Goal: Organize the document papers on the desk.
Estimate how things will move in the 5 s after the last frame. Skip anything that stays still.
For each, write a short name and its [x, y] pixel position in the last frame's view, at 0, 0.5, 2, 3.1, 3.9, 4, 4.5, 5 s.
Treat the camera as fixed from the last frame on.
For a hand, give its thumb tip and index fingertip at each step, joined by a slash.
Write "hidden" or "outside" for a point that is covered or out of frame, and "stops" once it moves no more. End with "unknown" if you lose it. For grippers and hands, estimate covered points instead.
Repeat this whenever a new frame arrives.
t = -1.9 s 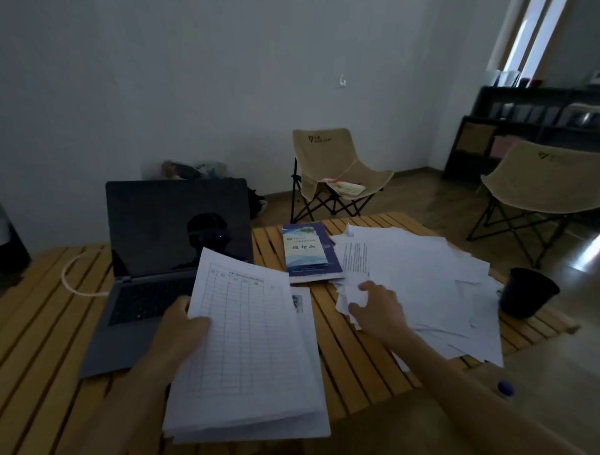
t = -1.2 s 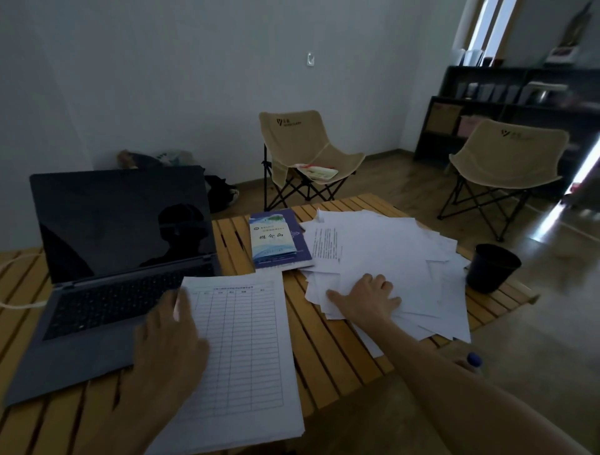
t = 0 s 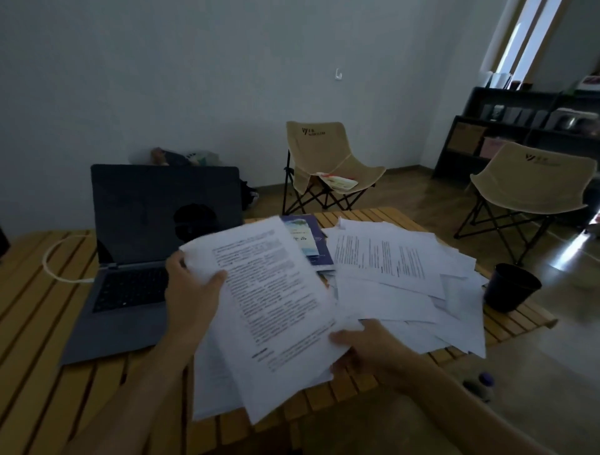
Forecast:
densely printed text sheet: [272, 310] [282, 305] [279, 274] stops
text sheet with bold headings: [384, 258] [384, 258] [312, 332] [255, 300] [292, 336] [286, 328] [289, 318] [335, 286]
document with red stamp: hidden hidden hidden [334, 297] [343, 347] [346, 348] [343, 332] hidden
left hand: [224, 270]/[188, 250] [272, 325]/[262, 293] [267, 303]/[266, 299] [213, 274]/[220, 268] [248, 302]/[248, 298] [234, 292]/[235, 293] [227, 289]/[227, 282] [278, 268]/[267, 259]
right hand: [332, 335]/[328, 334] [336, 322]/[335, 324] [336, 310]/[333, 301] [382, 293]/[387, 309] [332, 303]/[353, 322] [338, 304]/[354, 322] [352, 303]/[343, 311] [342, 286]/[335, 272]

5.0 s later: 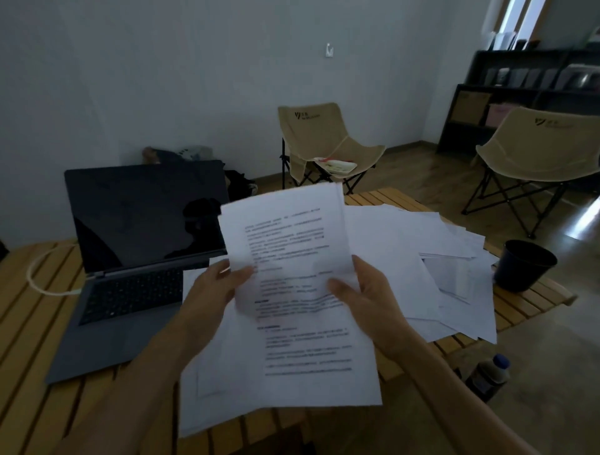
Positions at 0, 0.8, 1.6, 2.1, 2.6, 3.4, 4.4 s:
text sheet with bold headings: [300, 296] [257, 253] [218, 382] [218, 382] [218, 382] hidden hidden
sparse resume sheet with small photo: [394, 258] [394, 258] [373, 267] [283, 281] [252, 279] [253, 337] [264, 335]
resume with blue headings and yellow writing: hidden hidden hidden [378, 263] [378, 263] [373, 261] [364, 249]
left hand: [259, 267]/[252, 257] [224, 272]/[229, 261] [256, 332]/[262, 302] [251, 255]/[268, 255] [214, 271]/[212, 250] [228, 292]/[213, 285] [312, 302]/[290, 245]
right hand: [333, 280]/[325, 266] [314, 294]/[300, 280] [399, 277]/[418, 274] [294, 415]/[283, 353] [337, 298]/[350, 289] [351, 269]/[368, 255] [421, 268]/[416, 258]

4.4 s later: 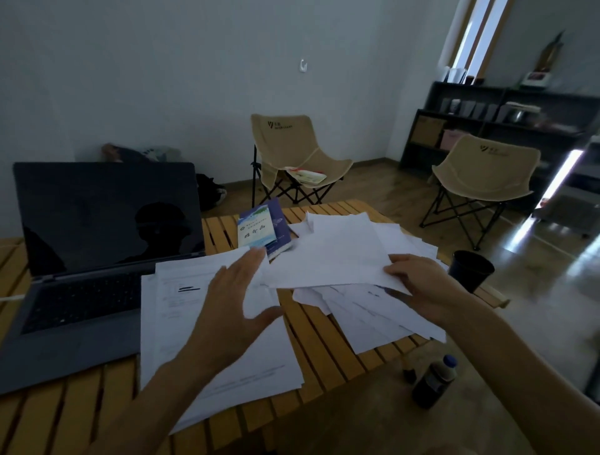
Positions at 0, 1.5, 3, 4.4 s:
resume with blue headings and yellow writing: [333, 255] [209, 339] stops
stained paper-clipped sheets: hidden [361, 241] [365, 251] [351, 262]
left hand: [283, 304]/[263, 249] [254, 326]/[238, 321] [254, 335]/[238, 332] [318, 298]/[307, 284]
right hand: [384, 274]/[379, 264] [329, 252]/[335, 252] [335, 283]/[335, 274] [329, 299]/[332, 291]

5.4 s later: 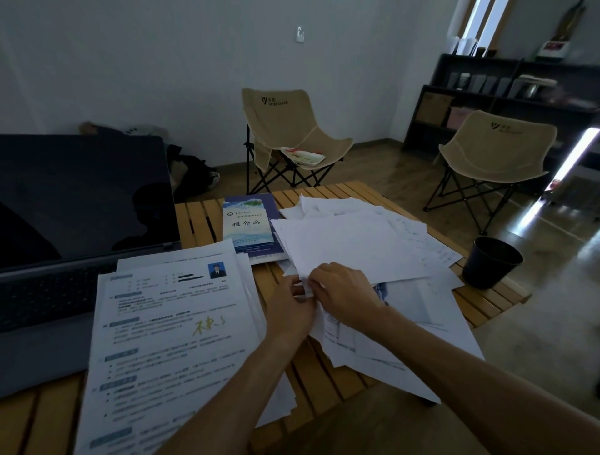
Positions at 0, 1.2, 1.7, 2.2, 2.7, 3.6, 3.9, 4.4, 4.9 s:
stained paper-clipped sheets: [352, 251] [338, 251] [352, 243] [296, 244] [238, 286] [227, 321] [226, 314] [236, 327] [240, 327]
left hand: [312, 283]/[313, 282] [273, 264]/[271, 269] [291, 233]/[295, 235] [240, 213]/[238, 214] [162, 242]/[172, 263] [152, 276]/[160, 270] [154, 242]/[150, 260] [239, 174]/[237, 166] [260, 180]/[264, 187]
right hand: [310, 278]/[315, 286] [386, 294]/[387, 295] [352, 288]/[370, 259] [342, 262]/[337, 262] [327, 266]/[296, 276] [314, 296]/[297, 306] [307, 277]/[291, 286] [295, 292]/[283, 287] [294, 296]/[289, 311]

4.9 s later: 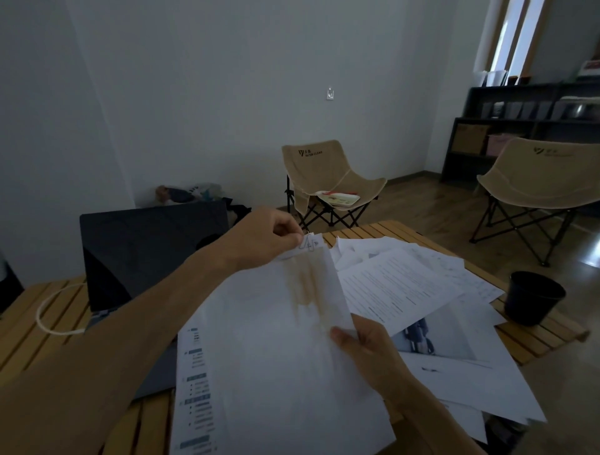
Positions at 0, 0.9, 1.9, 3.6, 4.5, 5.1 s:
stained paper-clipped sheets: [291, 352] [296, 369] [307, 390] [364, 397] [363, 417] [363, 417]
white sheet with short printed sections: hidden [291, 274] [249, 304] [240, 377] [266, 374] [278, 370]
left hand: [302, 236]/[305, 241] [298, 259]/[301, 261] [268, 252]/[269, 255] [204, 296]/[209, 300] [202, 290]/[214, 290] [223, 295]/[225, 295]
right hand: [333, 329]/[329, 341] [312, 278]/[310, 276] [330, 296]/[331, 299] [389, 305]/[388, 307] [309, 318]/[303, 324] [322, 314]/[308, 316]

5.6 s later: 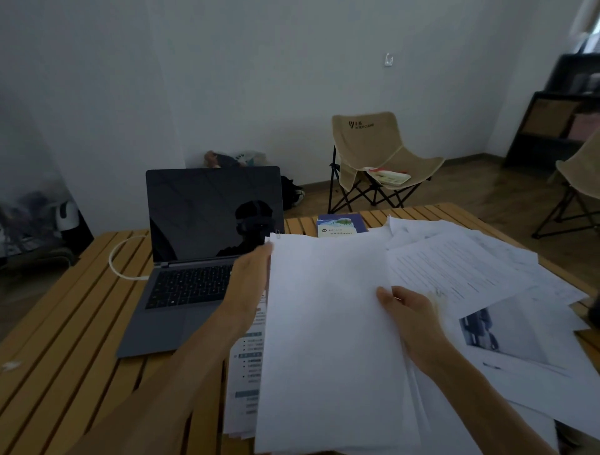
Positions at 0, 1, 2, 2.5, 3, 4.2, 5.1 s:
stained paper-clipped sheets: [445, 413] [445, 413] [425, 385] [401, 276] [337, 346] [334, 218] [385, 340]
white sheet with short printed sections: [328, 342] [279, 251] [312, 345] [312, 345] [312, 345] [312, 345] hidden
white sheet with faint paragraphs: [412, 399] [379, 333] [490, 296] [552, 259] [479, 292] [319, 336] [281, 339]
left hand: [275, 250]/[285, 265] [262, 174]/[259, 168] [430, 448]/[425, 439] [335, 276]/[344, 281] [303, 364]/[304, 357] [274, 292]/[277, 275] [233, 312]/[240, 293]
right hand: [378, 288]/[380, 311] [418, 291]/[426, 309] [555, 309]/[551, 315] [532, 325]/[560, 335] [492, 317]/[485, 314] [392, 292]/[379, 296] [420, 316]/[414, 319]

